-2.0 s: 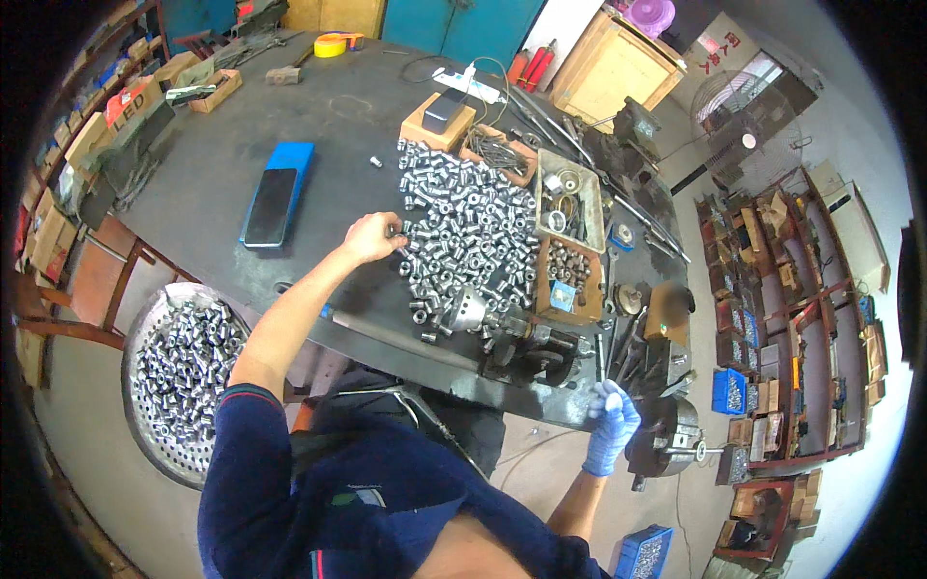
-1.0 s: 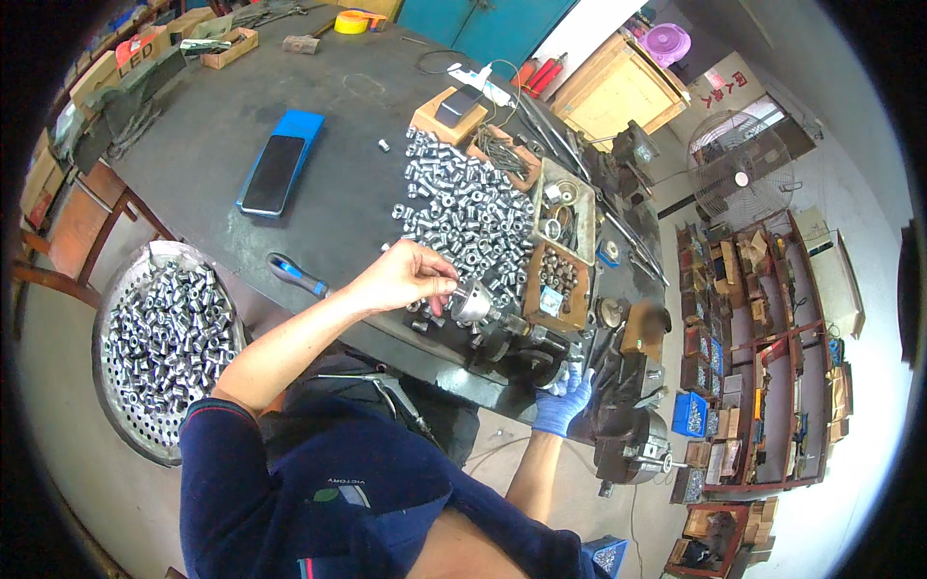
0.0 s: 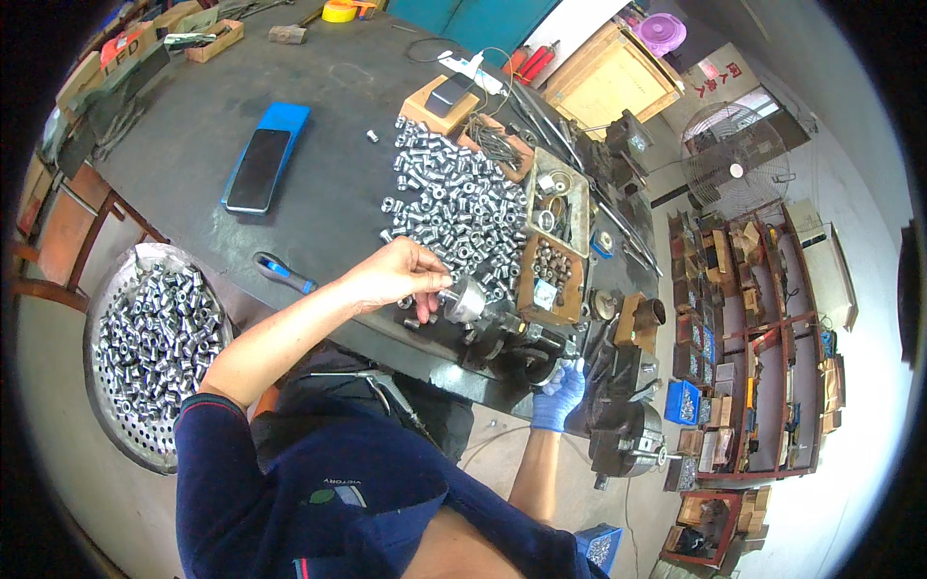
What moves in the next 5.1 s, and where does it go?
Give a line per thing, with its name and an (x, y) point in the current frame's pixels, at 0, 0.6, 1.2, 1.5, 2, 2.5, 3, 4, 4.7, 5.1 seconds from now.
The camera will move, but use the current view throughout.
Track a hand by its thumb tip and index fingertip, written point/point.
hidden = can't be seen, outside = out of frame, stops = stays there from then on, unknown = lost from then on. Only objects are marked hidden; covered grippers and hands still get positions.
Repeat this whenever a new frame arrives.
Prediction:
small silver metal fitting: (446, 294) (443, 296) (448, 294) (455, 296) (442, 297) (303, 284) hidden hidden hidden hidden
left hand: (447, 284)/(449, 291) (435, 303)/(448, 286) (444, 300)/(450, 287) (454, 293)/(455, 288) (443, 286)/(444, 288) (297, 278)/(299, 276) (322, 248)/(313, 244) (438, 298)/(448, 284) stops
right hand: (584, 362)/(568, 361) (641, 344)/(616, 339) (575, 345)/(563, 340) (592, 313)/(577, 312) (605, 378)/(581, 369) (634, 335)/(619, 324) (577, 357)/(566, 361) (579, 354)/(566, 352) (639, 351)/(612, 340) (592, 321)/(572, 320)

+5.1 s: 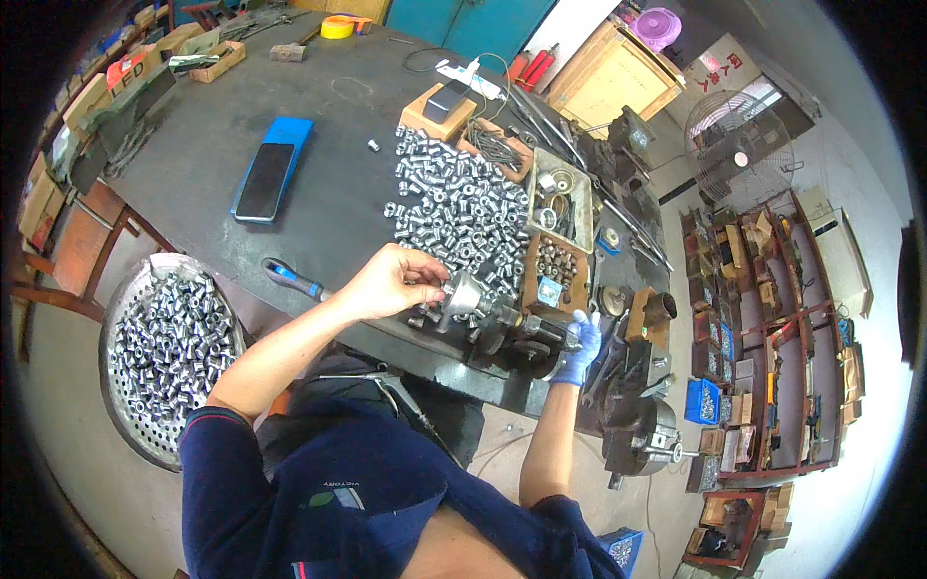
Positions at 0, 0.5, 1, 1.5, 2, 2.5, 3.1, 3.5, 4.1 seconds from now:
small silver metal fitting: (446, 289) (443, 291) (440, 292) (372, 282) hidden hidden hidden hidden hidden
small silver metal fitting: hidden hidden hidden hidden hidden (394, 260) (383, 278) (443, 291) (445, 293)
left hand: (439, 300)/(448, 281) (444, 293)/(448, 284) (440, 283)/(438, 292) (372, 272)/(372, 273) (267, 279)/(272, 261) (390, 268)/(386, 261) (387, 286)/(381, 280) (438, 290)/(444, 281) (442, 284)/(446, 288)
right hand: (599, 317)/(579, 317) (585, 318)/(570, 317) (635, 367)/(608, 355) (618, 302)/(603, 300) (594, 370)/(576, 368) (584, 357)/(572, 352) (586, 355)/(574, 355) (587, 355)/(573, 354) (611, 370)/(588, 365)

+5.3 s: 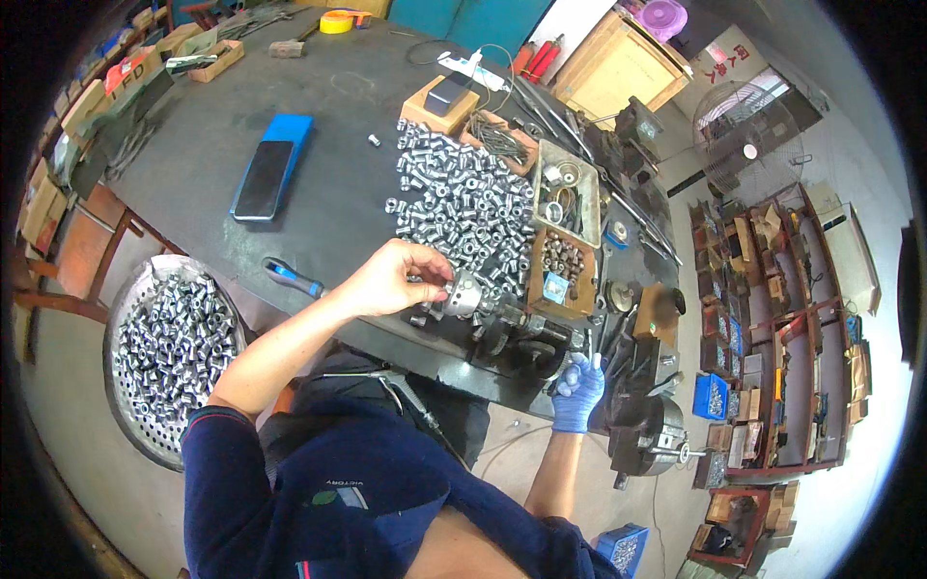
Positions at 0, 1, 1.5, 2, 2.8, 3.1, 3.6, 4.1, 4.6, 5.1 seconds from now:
small silver metal fitting: (446, 289) (440, 286) (441, 287) (211, 318) hidden hidden hidden hidden hidden hidden
small silver metal fitting: hidden hidden hidden hidden (410, 292) (389, 265) (397, 268) (449, 288) stops
left hand: (442, 300)/(449, 282) (438, 283)/(444, 276) (436, 281)/(440, 276) (203, 319)/(203, 314) (405, 297)/(402, 289) (377, 278)/(376, 269) (404, 287)/(402, 278) (441, 291)/(449, 282) (440, 301)/(454, 281) (448, 296)/(457, 281)
right hand: (602, 359)/(577, 354) (639, 309)/(622, 302) (590, 338)/(575, 340) (632, 378)/(612, 371) (592, 347)/(579, 352) (588, 354)/(580, 337) (591, 350)/(578, 346) (591, 351)/(581, 349) (654, 347)/(627, 339) (599, 321)/(579, 321)

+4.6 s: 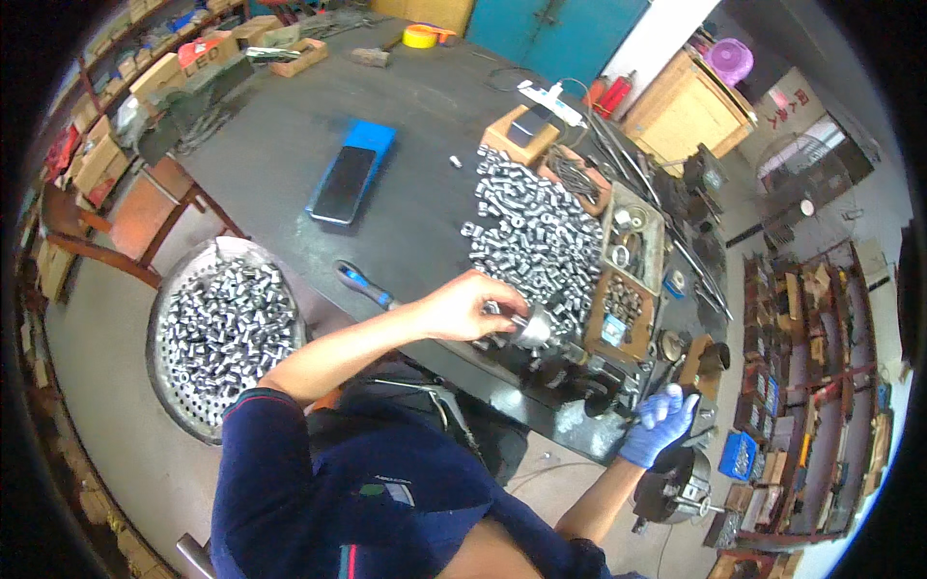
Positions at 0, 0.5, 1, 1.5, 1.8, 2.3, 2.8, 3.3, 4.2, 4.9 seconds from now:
hand-cranked spindle with chuck: (575, 355) (577, 348) (575, 348) (574, 348) (575, 346) (574, 355) (576, 351) (573, 352) (580, 357) (540, 344)
small silver metal fitting: (519, 320) (518, 317) (521, 318) (519, 319) (416, 295) hidden hidden hidden hidden hidden
small silver metal fitting: hidden hidden hidden hidden hidden hidden (499, 338) (512, 312) (520, 319) (505, 312)
left hand: (510, 329)/(526, 312) (518, 325)/(527, 311) (520, 318)/(525, 311) (517, 315)/(520, 309) (409, 292)/(415, 284) (373, 307)/(371, 294) (479, 346)/(482, 336) (502, 316)/(511, 305) (512, 324)/(521, 312) (496, 321)/(508, 307)
right hand: (697, 398)/(674, 387) (649, 366)/(630, 363) (693, 358)/(673, 351) (646, 381)/(626, 379) (694, 360)/(675, 353) (641, 399)/(627, 390) (633, 393)/(626, 375) (641, 390)/(629, 379) (656, 421)/(635, 412) (653, 365)/(640, 361)

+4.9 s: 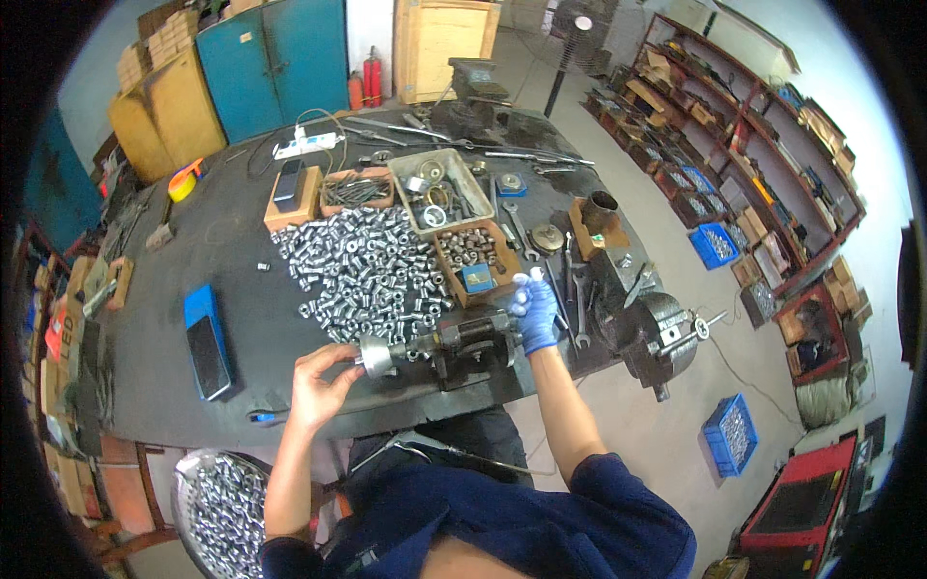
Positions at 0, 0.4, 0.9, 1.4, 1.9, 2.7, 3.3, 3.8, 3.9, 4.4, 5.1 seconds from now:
hand-cranked spindle with chuck: (432, 343) (429, 348) (422, 346) (424, 350) (429, 348) (447, 338) (459, 332) stops
small silver metal fitting: (358, 360) (349, 365) (347, 359) (346, 361) (272, 421) hidden hidden hidden hidden hidden hidden
small silver metal fitting: hidden hidden hidden hidden hidden (367, 362) (350, 373) (350, 372) (351, 363) (367, 357) (367, 357)
left hand: (359, 372)/(355, 356) (355, 374)/(349, 358) (344, 360)/(344, 350) (342, 363)/(344, 355) (267, 419)/(266, 414) (364, 373)/(363, 364) (348, 379)/(347, 367) (352, 379)/(347, 365) (352, 370)/(350, 358) (364, 363)/(365, 350) (368, 367)/(365, 350)
right hand: (537, 271)/(522, 280) (551, 321)/(532, 331) (527, 255)/(513, 262) (555, 326)/(535, 334) (540, 258)/(527, 260) (551, 315)/(535, 324) (554, 316)/(538, 321) (556, 315)/(538, 324) (557, 312)/(539, 322) (560, 319)/(544, 330) (571, 242)/(545, 257)

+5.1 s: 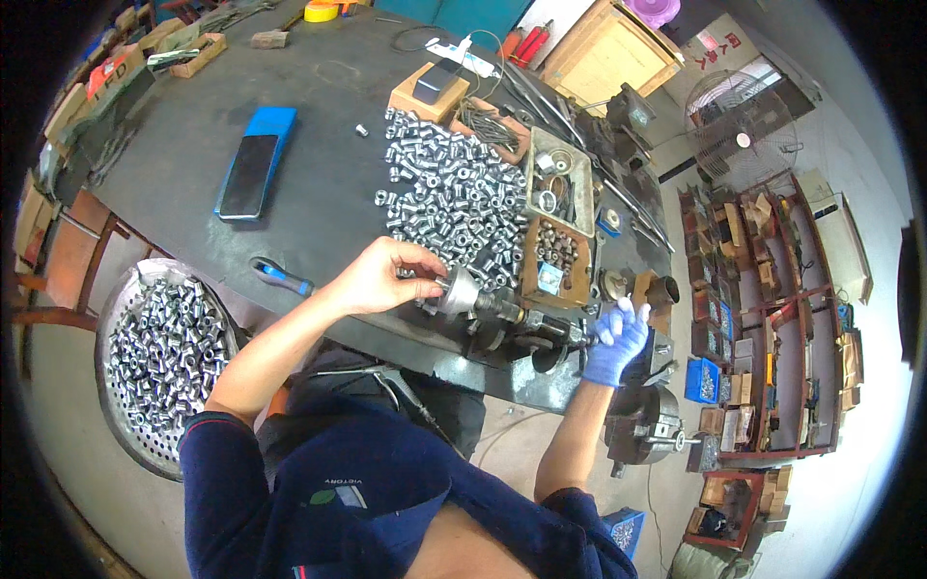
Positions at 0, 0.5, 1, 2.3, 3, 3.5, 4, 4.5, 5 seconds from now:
small silver metal fitting: hidden hidden hidden hidden (397, 238) (441, 283) stops
left hand: (436, 294)/(444, 276) (437, 295)/(446, 275) (442, 282)/(445, 277) (190, 317)/(185, 312) (399, 234)/(399, 234) (442, 280)/(444, 276) (440, 291)/(444, 280) (441, 278)/(440, 280) (440, 279)/(436, 283)
right hand: (649, 307)/(626, 304) (593, 346)/(576, 345) (596, 296)/(583, 297) (641, 372)/(618, 358) (590, 347)/(574, 346) (592, 348)/(578, 347) (630, 367)/(605, 357) (642, 349)/(617, 341) (638, 355)/(610, 347)

